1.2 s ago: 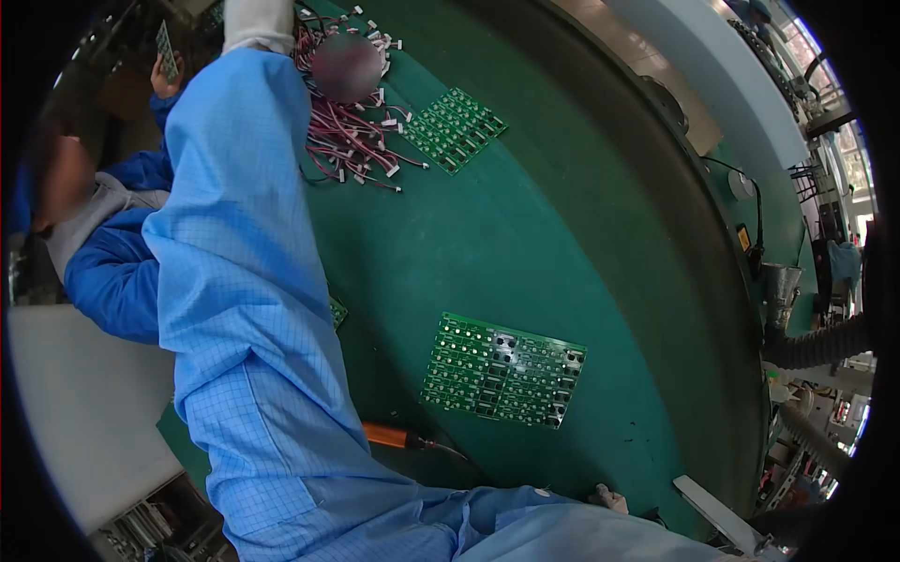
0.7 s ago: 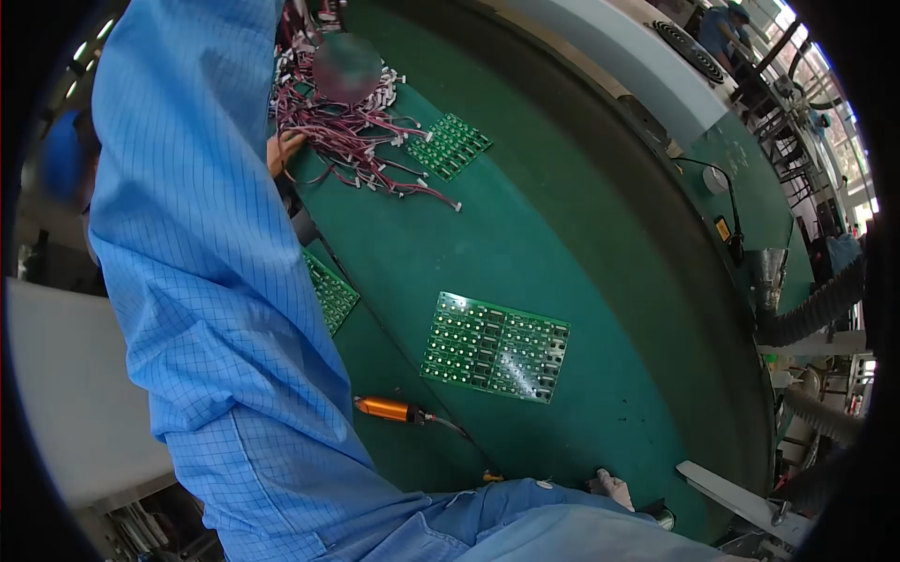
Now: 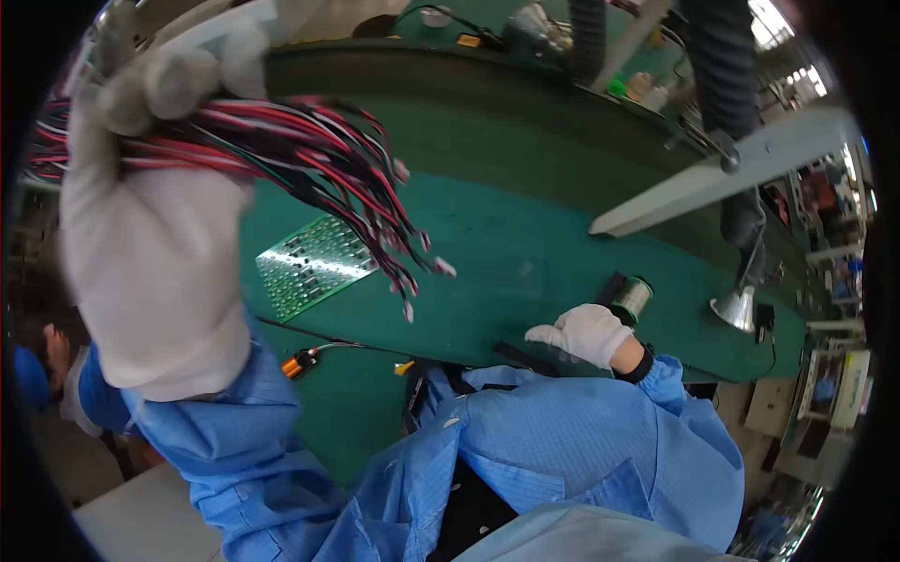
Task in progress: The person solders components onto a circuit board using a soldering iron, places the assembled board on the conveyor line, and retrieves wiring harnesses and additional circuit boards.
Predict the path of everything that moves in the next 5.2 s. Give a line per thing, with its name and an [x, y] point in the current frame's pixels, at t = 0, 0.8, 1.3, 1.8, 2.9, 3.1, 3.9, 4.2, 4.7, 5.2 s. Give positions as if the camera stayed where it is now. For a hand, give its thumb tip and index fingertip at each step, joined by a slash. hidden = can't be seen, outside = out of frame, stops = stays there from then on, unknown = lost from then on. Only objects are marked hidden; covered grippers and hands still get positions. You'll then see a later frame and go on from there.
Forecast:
bundle of red and black wire harnesses: [225, 140] [612, 233] [608, 254] [616, 260] [616, 260] [616, 260] [616, 260] [616, 260] [616, 260] [623, 248]
green circuit board panel: [214, 172] [214, 172] [214, 172] [213, 165] [561, 340] [668, 368] [689, 347] [685, 346] [684, 359] [662, 352]
left hand: [99, 104]/[126, 43] [610, 255]/[590, 263] [320, 279]/[318, 272] [232, 173]/[208, 171] [562, 331]/[563, 315] [674, 359]/[663, 359] [633, 353]/[636, 337] [634, 356]/[641, 340] [680, 376]/[679, 358] [667, 351]/[650, 340]
right hand: [528, 335]/[567, 351] [666, 263]/[663, 243] [651, 304]/[655, 281] [515, 348]/[509, 334] [582, 396]/[575, 383] [651, 409]/[646, 403] [686, 362]/[707, 337] [684, 363]/[701, 332] [700, 371]/[709, 350] [671, 323]/[684, 297]

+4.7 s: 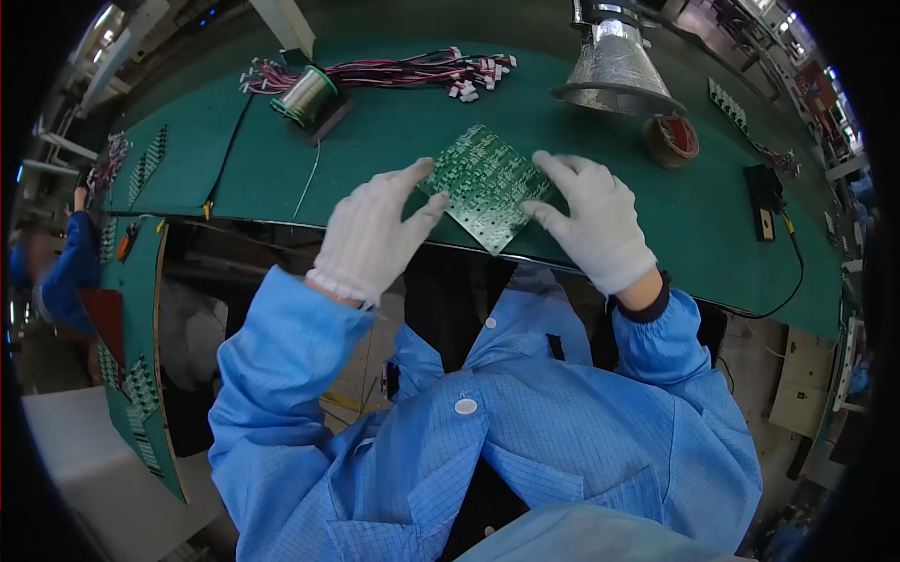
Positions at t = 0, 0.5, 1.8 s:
bundle of red and black wire harnesses: [382, 72] [374, 71] [388, 90]
green circuit board panel: [485, 187] [436, 192] [428, 193]
left hand: [436, 202]/[423, 164] [419, 166]/[387, 157] [393, 159]/[365, 165]
right hand: [529, 206]/[545, 154] [365, 97]/[366, 48] [379, 88]/[391, 63]

